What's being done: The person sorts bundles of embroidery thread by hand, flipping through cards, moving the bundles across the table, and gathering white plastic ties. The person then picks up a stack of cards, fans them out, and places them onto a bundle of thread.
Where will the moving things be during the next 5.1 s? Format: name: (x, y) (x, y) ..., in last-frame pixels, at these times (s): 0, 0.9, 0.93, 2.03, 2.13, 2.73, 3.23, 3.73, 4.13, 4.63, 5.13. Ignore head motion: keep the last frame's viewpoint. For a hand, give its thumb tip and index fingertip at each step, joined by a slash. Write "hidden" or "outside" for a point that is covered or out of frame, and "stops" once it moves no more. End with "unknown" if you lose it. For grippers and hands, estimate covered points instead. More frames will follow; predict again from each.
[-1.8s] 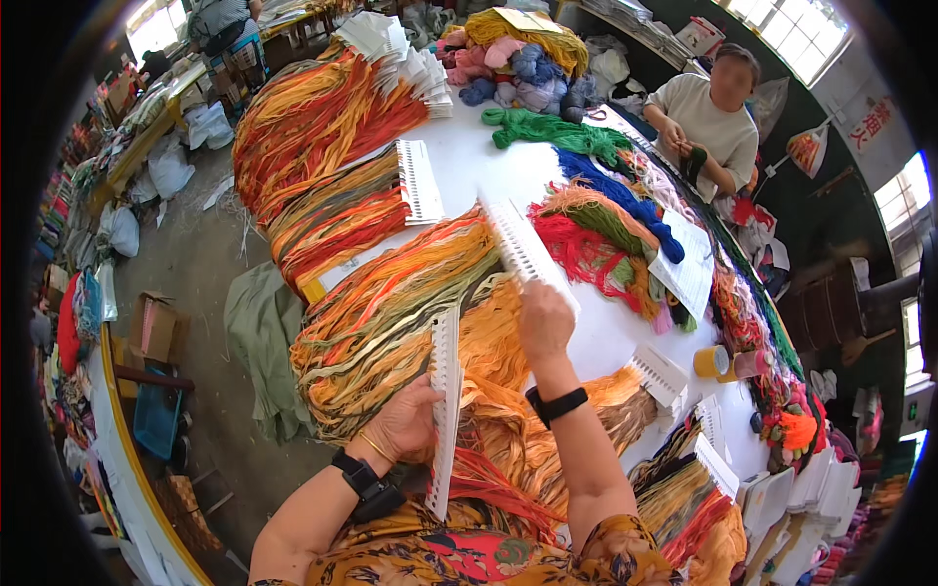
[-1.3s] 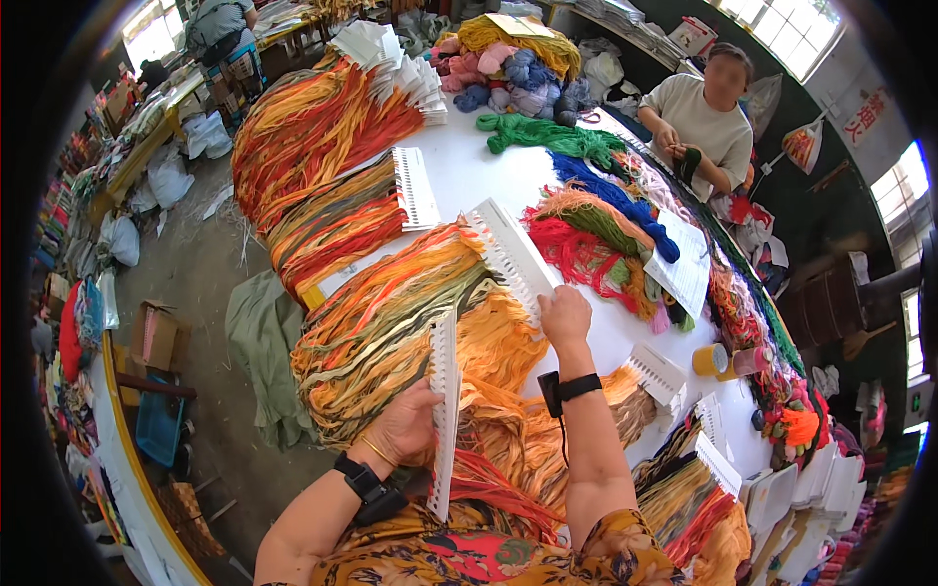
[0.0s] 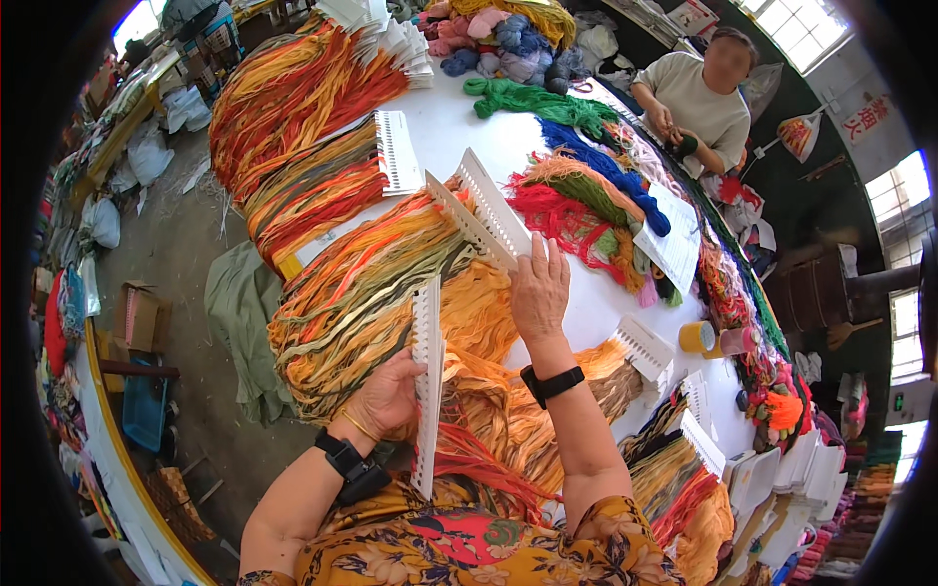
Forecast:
long white card with red, olive and gold threads: (427, 384) (439, 368) (439, 365) (421, 383) (422, 382) (423, 381) (425, 371) (421, 377) (410, 377) (104, 482) (157, 422)
long white cards with orange and green threads: (476, 220) (490, 219) (490, 220) (494, 236) (493, 236) (481, 245) (464, 228) (466, 215) (477, 262) (357, 312) (145, 401)
left hand: (425, 363)/(434, 345) (434, 360)/(451, 346) (436, 359)/(452, 345) (420, 365)/(429, 345) (420, 364)/(431, 345) (422, 363)/(432, 345) (422, 361)/(434, 340) (419, 363)/(430, 347) (405, 367)/(423, 350) (89, 445)/(89, 432) (144, 418)/(137, 379)
right hand: (515, 272)/(524, 261) (523, 274)/(537, 259) (523, 277)/(539, 261) (525, 293)/(539, 290) (523, 293)/(535, 289) (513, 292)/(521, 286) (500, 285)/(499, 273) (495, 265)/(501, 242) (512, 310)/(517, 301) (432, 385)/(450, 363) (224, 494)/(225, 483)

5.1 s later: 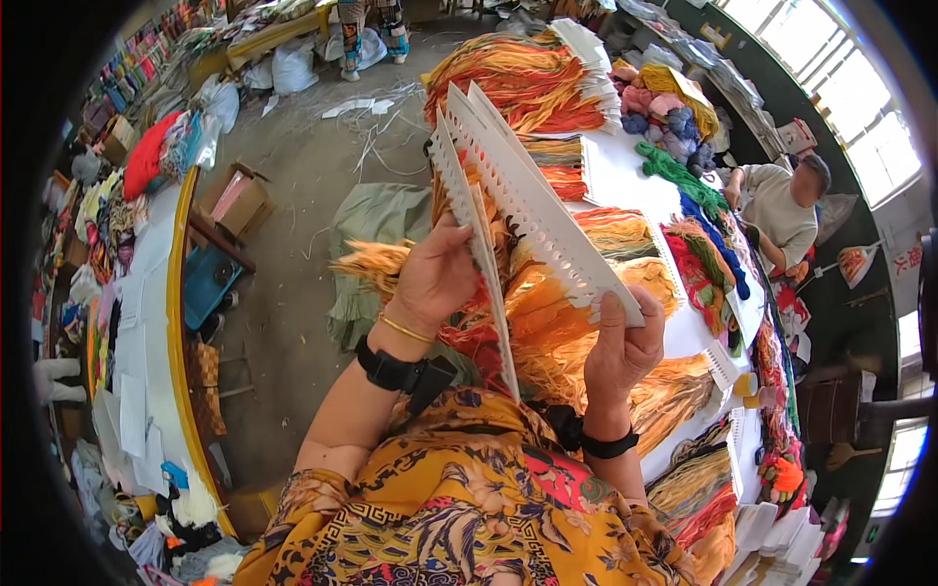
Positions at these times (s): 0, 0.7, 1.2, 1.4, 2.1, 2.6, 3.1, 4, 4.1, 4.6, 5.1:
long white card with red, olive and gold threads: (475, 242) (490, 258) (513, 269) (545, 225) (574, 236) (361, 37) (617, 119) (605, 179) (614, 177) stops
long white cards with orange and green threads: (542, 212) (539, 251) (544, 252) (559, 209) (574, 228) (329, 50) (616, 128) (605, 187) (613, 185) hidden hidden
left hand: (463, 230)/(478, 198) (463, 236)/(483, 215) (500, 244)/(508, 223) (541, 261)/(548, 237) (546, 231)/(542, 205) (314, 2)/outside (601, 100)/(602, 90) (595, 175)/(594, 154) (594, 175)/(594, 162) (574, 313)/(584, 292) (596, 380)/(605, 362)
right hand: (610, 297)/(620, 289) (584, 341)/(589, 329) (555, 345)/(586, 287) (532, 296)/(575, 236) (570, 259)/(568, 239) (620, 265)/(634, 261) (606, 284)/(618, 270) (598, 289)/(609, 278) (599, 287)/(611, 275) (606, 275)/(617, 265) (684, 383)/(691, 373)

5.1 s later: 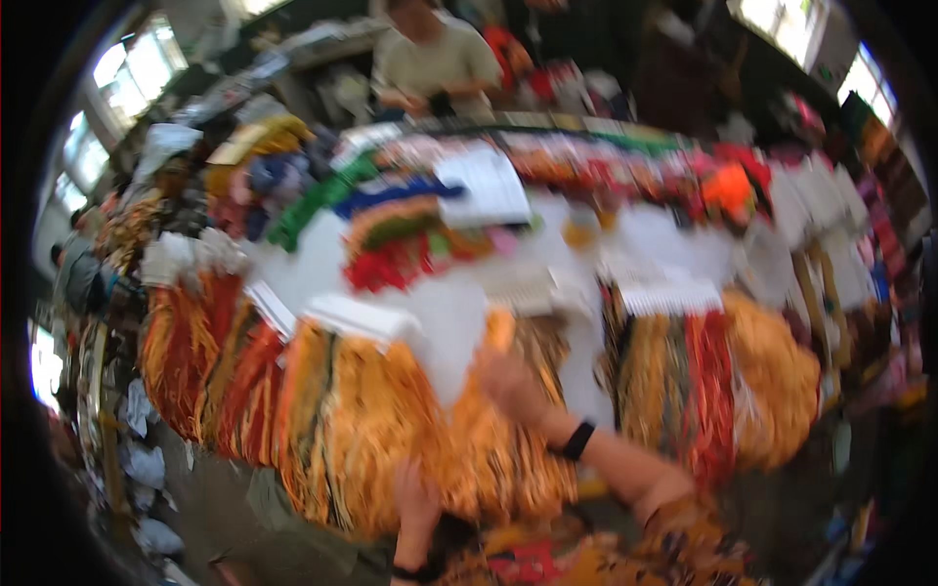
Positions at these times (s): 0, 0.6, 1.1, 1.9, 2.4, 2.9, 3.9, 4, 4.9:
long white card with red, grey and gold threads: (670, 297) (658, 288) (667, 308) (668, 305) (673, 305) (663, 339) outside outside (319, 549)
left hand: (432, 479)/(418, 459) (516, 462)/(519, 438) (511, 468)/(512, 447) (507, 465)/(509, 442) (507, 463)/(507, 441) (514, 463)/(514, 444) outside outside (299, 543)/(295, 529)
right hand: (484, 379)/(474, 365) (650, 298)/(646, 269) (670, 313)/(669, 304) (671, 305)/(666, 291) (683, 306)/(680, 296) (699, 352)/(698, 353) outside outside (409, 548)/(407, 539)

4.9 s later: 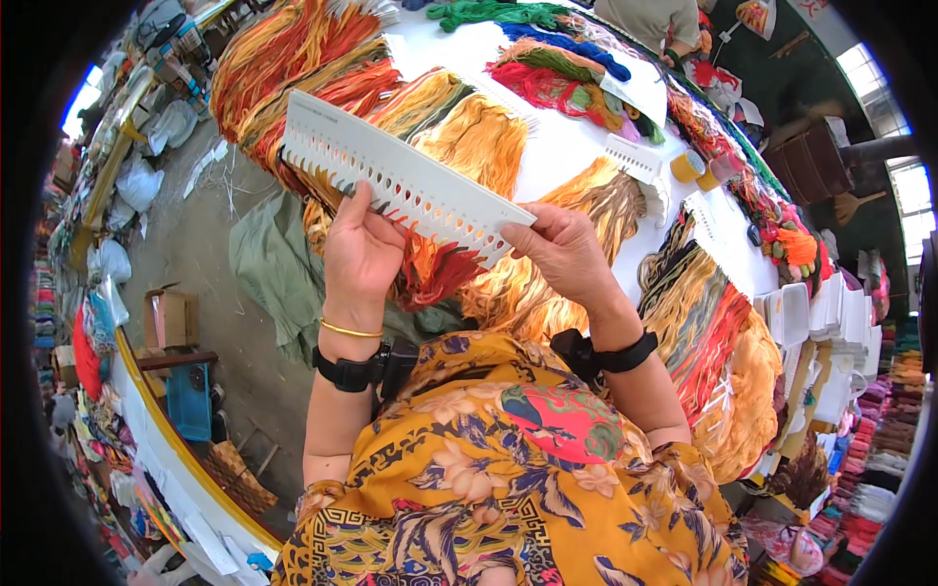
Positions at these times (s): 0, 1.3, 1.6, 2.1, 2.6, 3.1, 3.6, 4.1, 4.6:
long white card with red, grey and gold threads: (403, 179) (419, 217) (422, 223) (426, 227) (418, 232) (424, 232) (462, 219) (371, 250) (309, 287)
short white cards with orange and brown threads: (630, 158) (630, 158) (626, 157) (625, 160) (630, 164) (628, 179) (510, 204) (427, 225) (335, 268)
left hand: (361, 180)/(371, 166) (394, 208)/(419, 203) (394, 214)/(422, 207) (398, 217)/(423, 209) (392, 223)/(414, 215) (394, 224)/(424, 216) (435, 210)/(459, 194) (345, 240)/(367, 220) (294, 279)/(305, 257)
right hand: (504, 228)/(496, 229) (636, 175)/(638, 151) (634, 190)/(632, 163) (632, 195)/(630, 167) (643, 178)/(644, 179) (640, 187)/(647, 194) (535, 223)/(547, 224) (459, 218)/(466, 228) (341, 310)/(354, 292)

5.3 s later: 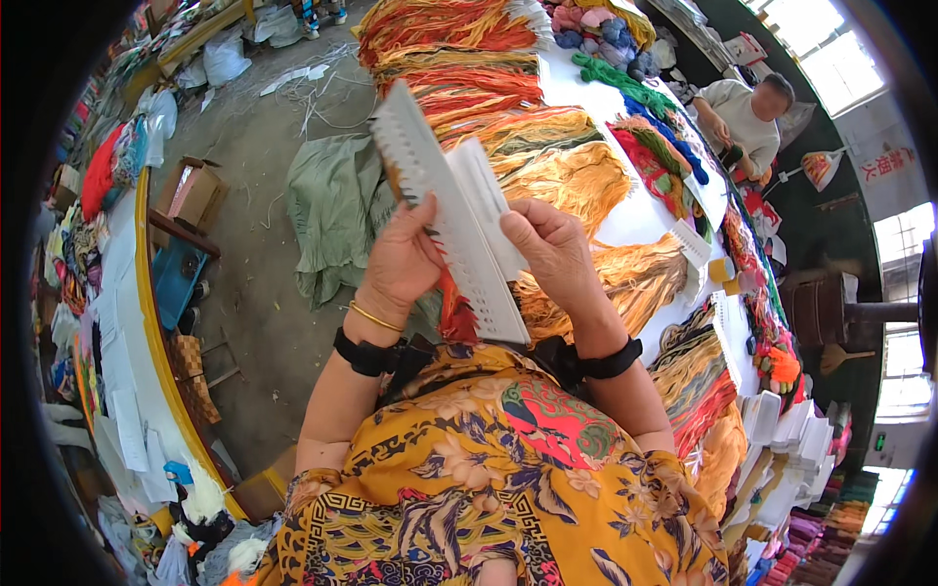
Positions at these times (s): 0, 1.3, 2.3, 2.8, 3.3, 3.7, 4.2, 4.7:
long white card with red, grey and gold threads: (448, 220) (570, 121) (572, 123) (566, 122) (560, 123) (555, 122) (409, 48) outside
short white cards with orange and brown threads: (488, 205) (539, 143) (544, 123) (548, 120) hidden hidden hidden hidden
long white cards with orange and green threads: hidden (610, 135) (602, 138) (571, 138) (555, 136) (550, 136) (383, 66) outside
left hand: (422, 196)/(445, 183) (525, 122)/(537, 125) (535, 133)/(540, 130) (537, 133)/(537, 127) (534, 135)/(536, 132) (533, 133)/(537, 131) (331, 63)/(346, 58) unknown
right hand: (507, 216)/(495, 227) (617, 163)/(634, 159) (606, 163)/(629, 156) (593, 164)/(588, 164) (580, 168)/(576, 164) (576, 166)/(571, 162) (582, 146)/(587, 143) (567, 158)/(578, 148)

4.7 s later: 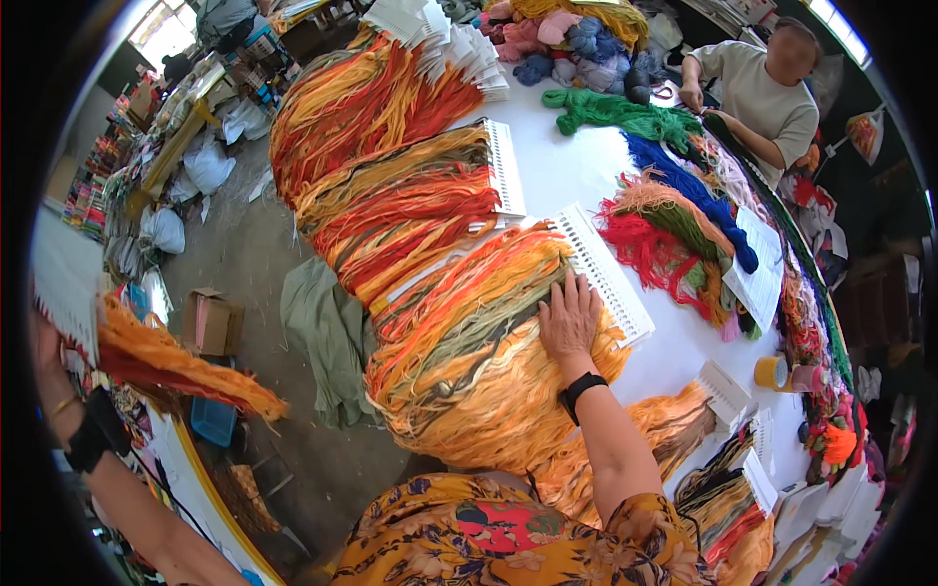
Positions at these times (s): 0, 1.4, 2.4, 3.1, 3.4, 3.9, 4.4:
long white card with red, grey and gold threads: (66, 286) (502, 159) (541, 144) stops
long white cards with orange and green threads: (79, 278) (511, 167) (553, 156) hidden hidden hidden hidden
right hand: (543, 305)/(558, 283) (541, 325)/(552, 301) (547, 320)/(559, 297) (552, 344)/(566, 325) (654, 520)/(677, 513) (667, 541)/(673, 543) (747, 480)/(764, 459)

